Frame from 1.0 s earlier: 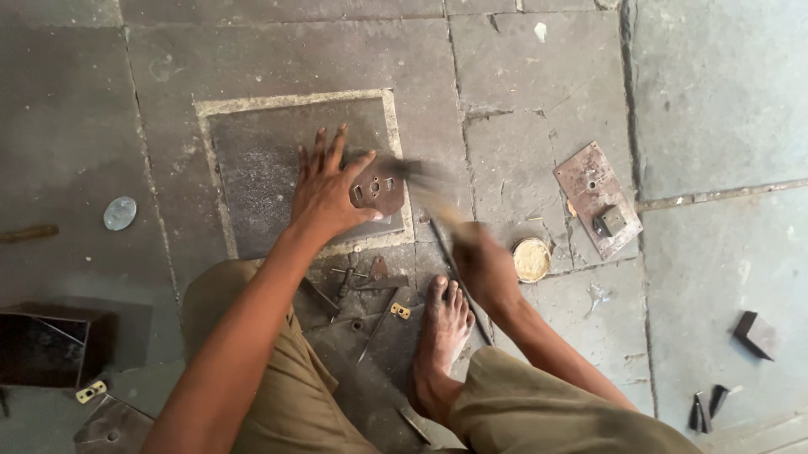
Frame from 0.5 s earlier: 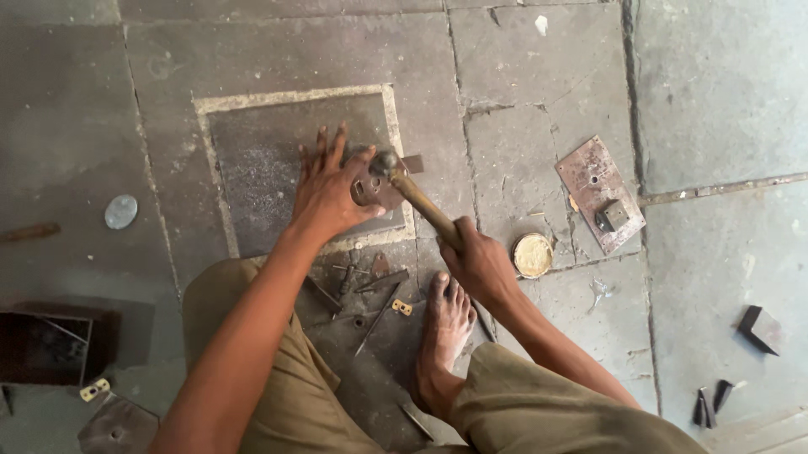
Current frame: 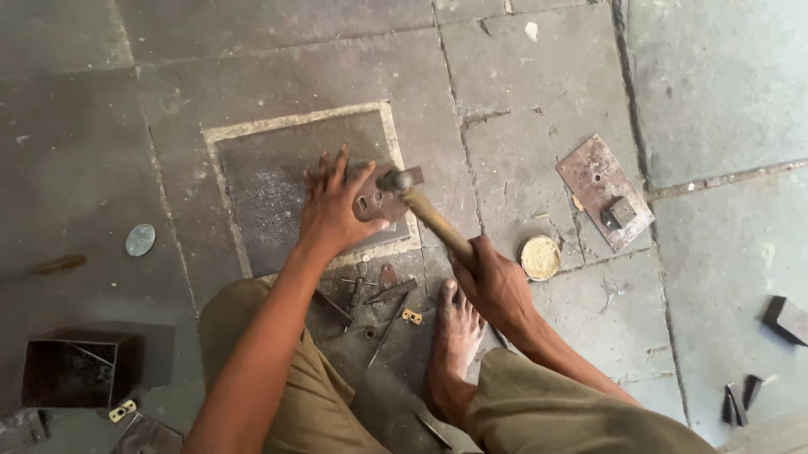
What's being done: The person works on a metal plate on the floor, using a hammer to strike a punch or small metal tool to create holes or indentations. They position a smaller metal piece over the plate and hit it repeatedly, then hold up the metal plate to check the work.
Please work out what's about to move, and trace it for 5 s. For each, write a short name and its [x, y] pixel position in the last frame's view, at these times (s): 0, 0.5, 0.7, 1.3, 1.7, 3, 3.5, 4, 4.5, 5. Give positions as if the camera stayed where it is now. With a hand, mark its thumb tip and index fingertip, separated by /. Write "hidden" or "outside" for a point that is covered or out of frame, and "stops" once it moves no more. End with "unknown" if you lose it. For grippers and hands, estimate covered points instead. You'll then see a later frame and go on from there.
wooden-handled ball-peen hammer: [436, 222] [455, 216] [453, 190] [403, 216] [398, 203] [475, 265] [465, 242] stops
rusty octagonal metal plate with slots: [380, 198] [382, 193] [354, 196] [357, 191] [361, 191] [344, 189] [344, 189] [344, 189] [353, 194] [326, 225]
dark open metal box: [81, 370] [81, 370] [81, 370] [81, 370] [81, 370] [71, 363] [493, 182] [514, 171] [506, 172] [506, 172]
left hand: [386, 234]/[372, 167] [377, 211]/[368, 183] [336, 194]/[328, 210] [338, 196]/[332, 213] [341, 194]/[334, 212] [51, 359]/[33, 377] [435, 180]/[423, 184] [394, 179]/[397, 171] [334, 209]/[350, 189] [323, 219]/[319, 214]
right hand: [455, 266]/[471, 258] [457, 265]/[474, 255] [472, 248]/[490, 214] [428, 250]/[420, 216] [419, 242]/[414, 213] [471, 233]/[475, 204] [524, 172]/[523, 156] [509, 183]/[507, 161] [515, 186]/[517, 180] [426, 307]/[421, 297]

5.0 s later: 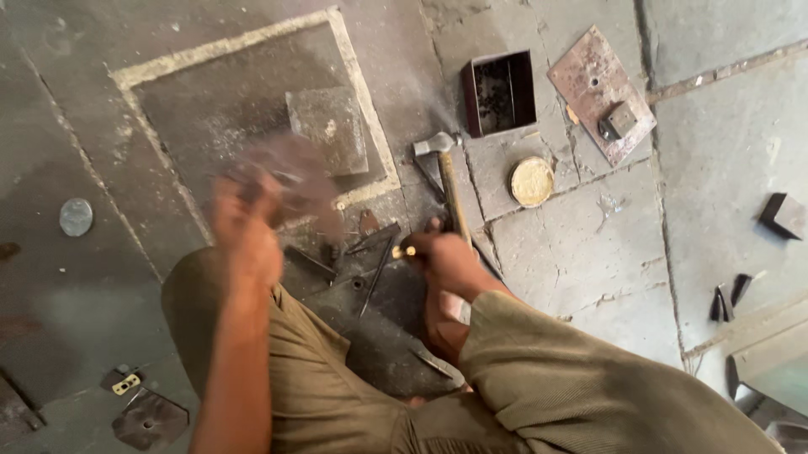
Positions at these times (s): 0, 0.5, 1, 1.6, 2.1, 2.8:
rusty octagonal metal plate with slots: [288, 177] [389, 216] stops
small brass piece with holes: [403, 251] [385, 211] [388, 212] [389, 210] [382, 214] [390, 210]
left hand: [277, 182]/[272, 172] [369, 203]/[385, 198] [369, 201]/[386, 198] [371, 202]/[382, 201] [365, 200]/[373, 214] [373, 210]/[381, 202]
right hand: [417, 254]/[410, 243] [401, 216]/[398, 202] [397, 225]/[393, 204] [404, 220]/[407, 200] [440, 199]/[441, 188] [427, 206]/[424, 193]

